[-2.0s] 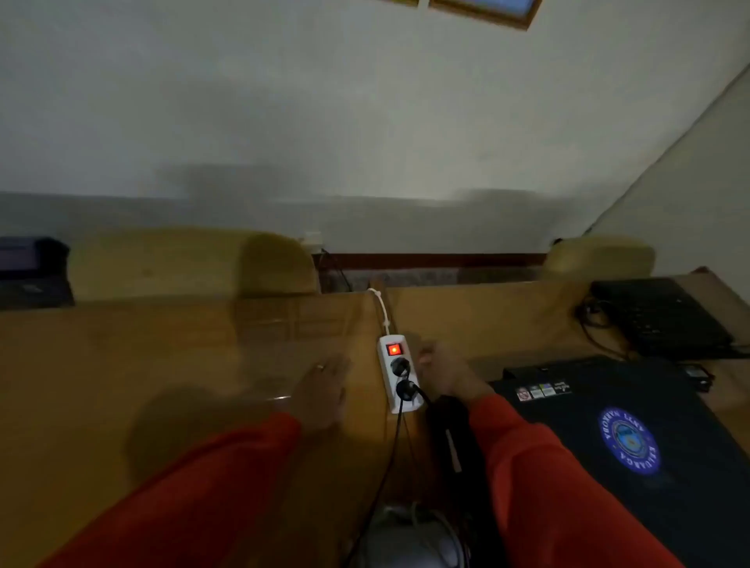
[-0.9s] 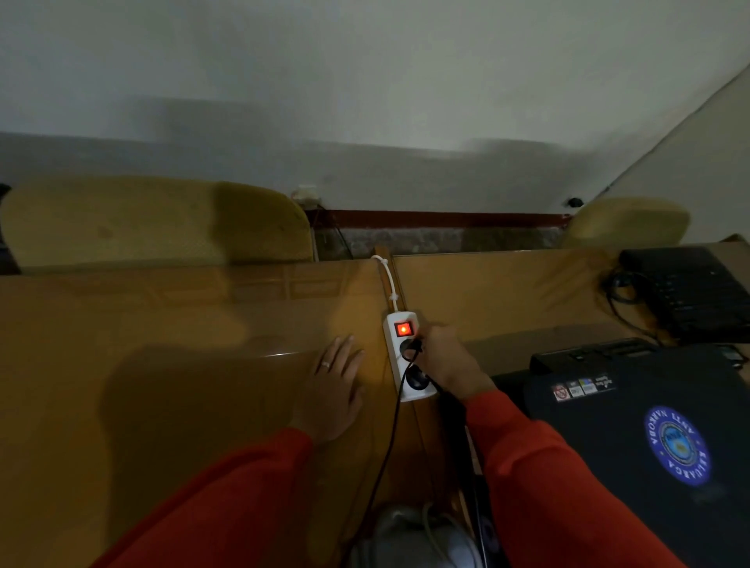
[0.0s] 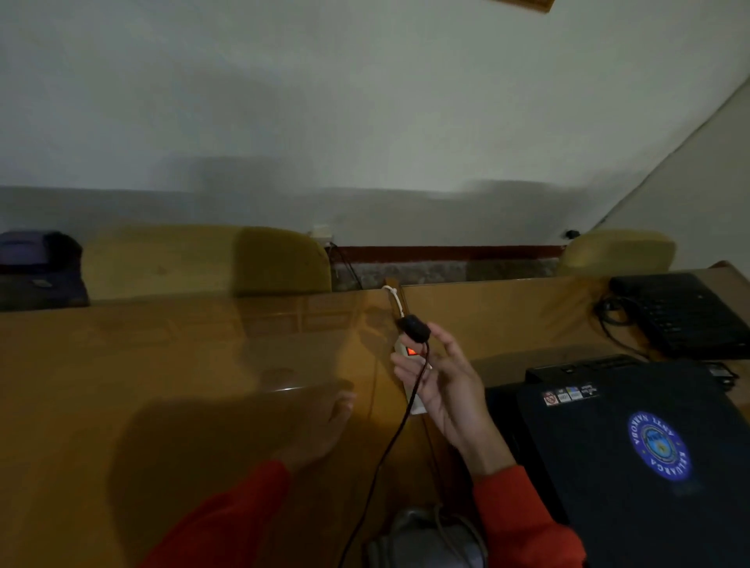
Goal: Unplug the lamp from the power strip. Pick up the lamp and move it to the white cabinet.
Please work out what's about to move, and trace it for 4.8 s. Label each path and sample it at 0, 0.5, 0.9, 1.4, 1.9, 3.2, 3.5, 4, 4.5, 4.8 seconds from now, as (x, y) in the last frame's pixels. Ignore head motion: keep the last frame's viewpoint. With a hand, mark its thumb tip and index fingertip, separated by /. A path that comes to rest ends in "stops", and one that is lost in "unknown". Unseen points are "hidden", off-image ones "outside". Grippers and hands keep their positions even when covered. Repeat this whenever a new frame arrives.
black two-pin lamp plug: (414, 328) (421, 369) (459, 429) outside outside hidden hidden hidden hidden hidden
left hand: (345, 404)/(351, 396) (342, 411)/(351, 401) (313, 459)/(325, 440) outside outside unknown
right hand: (426, 350)/(423, 324) (435, 366)/(422, 373) (471, 431)/(444, 411) outside outside unknown

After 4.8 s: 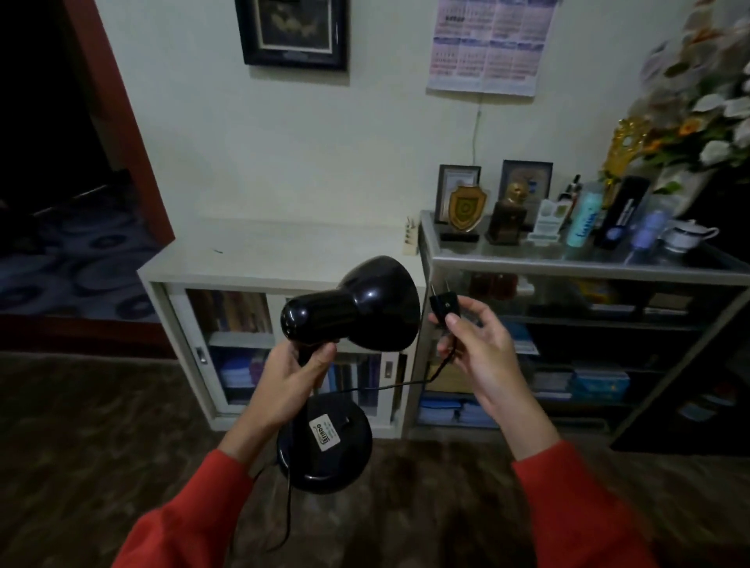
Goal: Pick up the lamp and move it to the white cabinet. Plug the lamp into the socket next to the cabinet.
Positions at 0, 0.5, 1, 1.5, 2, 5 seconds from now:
black desk lamp: (334, 369) (300, 239) (335, 186) (354, 184) (360, 202) (365, 236)
black two-pin lamp plug: (444, 308) (388, 217) (391, 179) (398, 177) (405, 192) hidden
left hand: (336, 340)/(341, 342) (302, 217)/(308, 228) (337, 171)/(340, 185) (353, 171)/(353, 188) (361, 198)/(359, 200) unknown
right hand: (447, 315)/(448, 298) (389, 223)/(393, 213) (391, 182)/(394, 176) (396, 175)/(402, 176) (403, 193)/(406, 192) (408, 231)/(408, 233)

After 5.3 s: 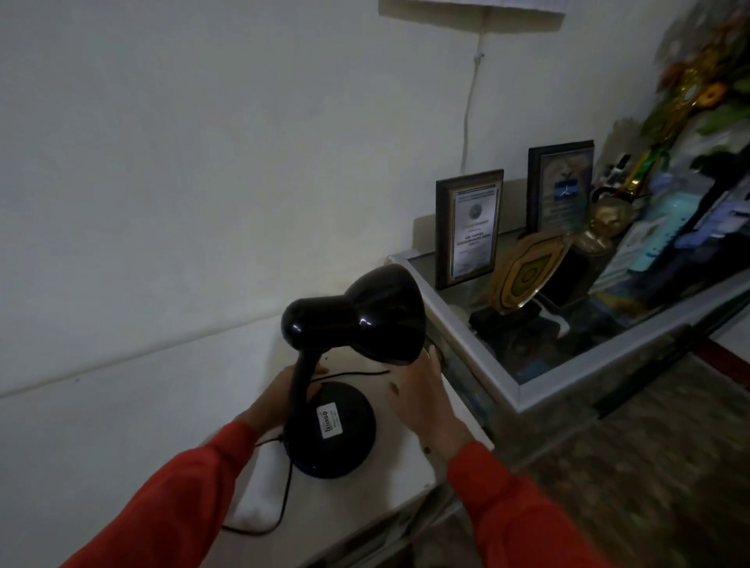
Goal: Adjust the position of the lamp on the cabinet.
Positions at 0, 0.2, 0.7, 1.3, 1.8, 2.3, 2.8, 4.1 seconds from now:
black desk lamp: (337, 369) (343, 367) (347, 369) (367, 394) (365, 390) (354, 402) (342, 404) (342, 406)
left hand: (320, 379)/(323, 364) (302, 382)/(314, 375) (312, 422)/(318, 408) (319, 434)/(332, 427) (300, 393)/(323, 344) (346, 320)/(361, 323) (332, 327)/(345, 331) (328, 329)/(328, 326)
right hand: (398, 383)/(388, 369) (351, 418)/(359, 388) (310, 460)/(357, 401) (315, 473)/(376, 426) (314, 474)/(375, 430) (318, 473)/(378, 437) (314, 476)/(376, 440) (332, 481)/(372, 447)

